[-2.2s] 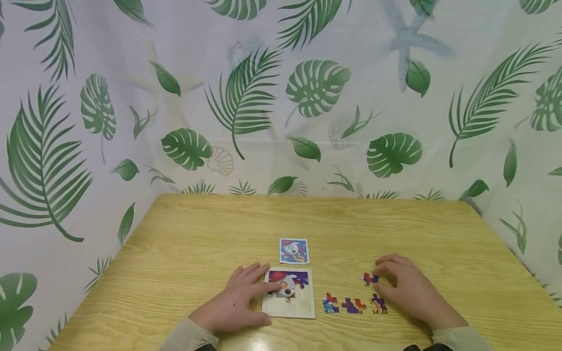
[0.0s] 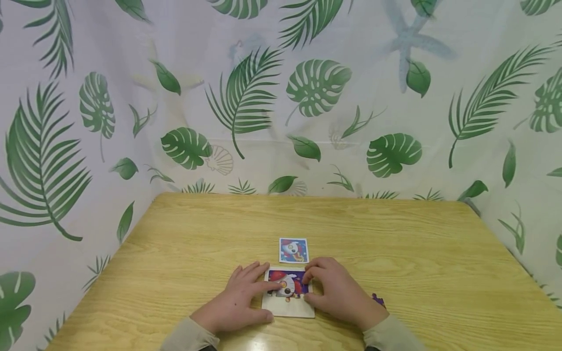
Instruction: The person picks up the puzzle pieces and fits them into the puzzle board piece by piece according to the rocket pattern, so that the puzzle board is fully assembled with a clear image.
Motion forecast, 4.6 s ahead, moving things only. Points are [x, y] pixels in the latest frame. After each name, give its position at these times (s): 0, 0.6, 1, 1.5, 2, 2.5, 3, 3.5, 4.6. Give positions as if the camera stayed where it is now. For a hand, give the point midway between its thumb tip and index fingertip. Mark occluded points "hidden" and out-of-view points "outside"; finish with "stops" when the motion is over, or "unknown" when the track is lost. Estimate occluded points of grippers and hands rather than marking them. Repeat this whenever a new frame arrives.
blue and red puzzle piece: [330, 304] [330, 304] [330, 304] [330, 304] [330, 304] [330, 304] [329, 303] [329, 302] [291, 300]
left hand: [289, 289] [301, 294] [296, 291] [286, 287] [286, 287] unknown
right hand: [311, 281] [313, 283] [312, 283] [312, 283] [322, 276] [335, 290] [334, 293] [337, 293] [303, 291]

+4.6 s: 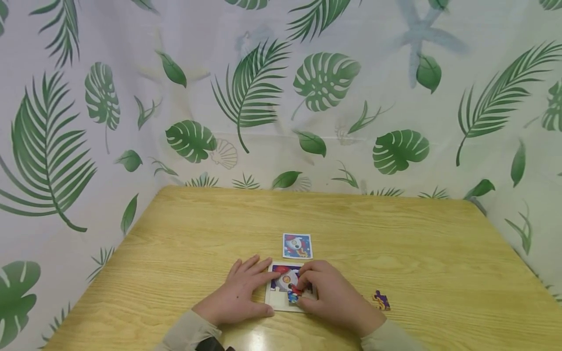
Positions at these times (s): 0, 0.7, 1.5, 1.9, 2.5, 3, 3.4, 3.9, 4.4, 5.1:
blue and red puzzle piece: [295, 295] [278, 296] stops
right hand: [307, 287] [291, 287] [293, 288] [293, 287] [293, 286] [293, 287] [292, 288] [292, 284] [291, 284] [324, 270]

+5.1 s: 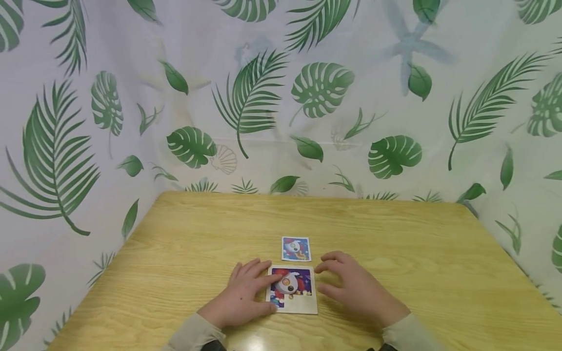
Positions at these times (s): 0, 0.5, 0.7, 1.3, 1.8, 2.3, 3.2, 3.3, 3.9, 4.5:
purple and orange puzzle piece: [357, 301] [357, 301] [357, 301] [354, 301] [353, 301] [354, 300] [306, 299] [301, 300] [289, 300] [291, 301]
right hand: [322, 271] [355, 278] [359, 285] [358, 292] [359, 293] [359, 291] [317, 292] [314, 292] [304, 291] [306, 293]

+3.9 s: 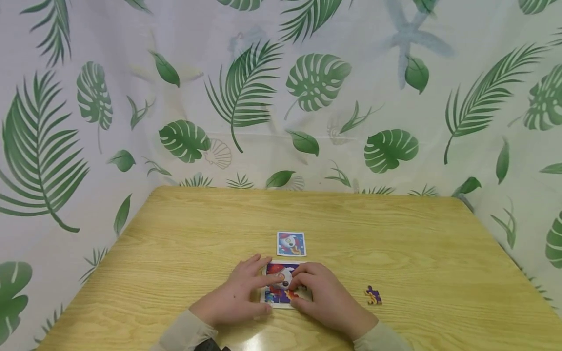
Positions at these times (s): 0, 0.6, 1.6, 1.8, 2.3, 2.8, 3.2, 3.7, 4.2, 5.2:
purple and yellow puzzle piece: [373, 295] [373, 295] [373, 295] [373, 295] [373, 295] [373, 295] [373, 292] [366, 293] [338, 296] [318, 292]
left hand: [289, 283] [288, 294] [288, 285] stops
right hand: [299, 286] [301, 289] [323, 271] [345, 266] [372, 281] [375, 286] [376, 287] [369, 287] [345, 288] [327, 287]

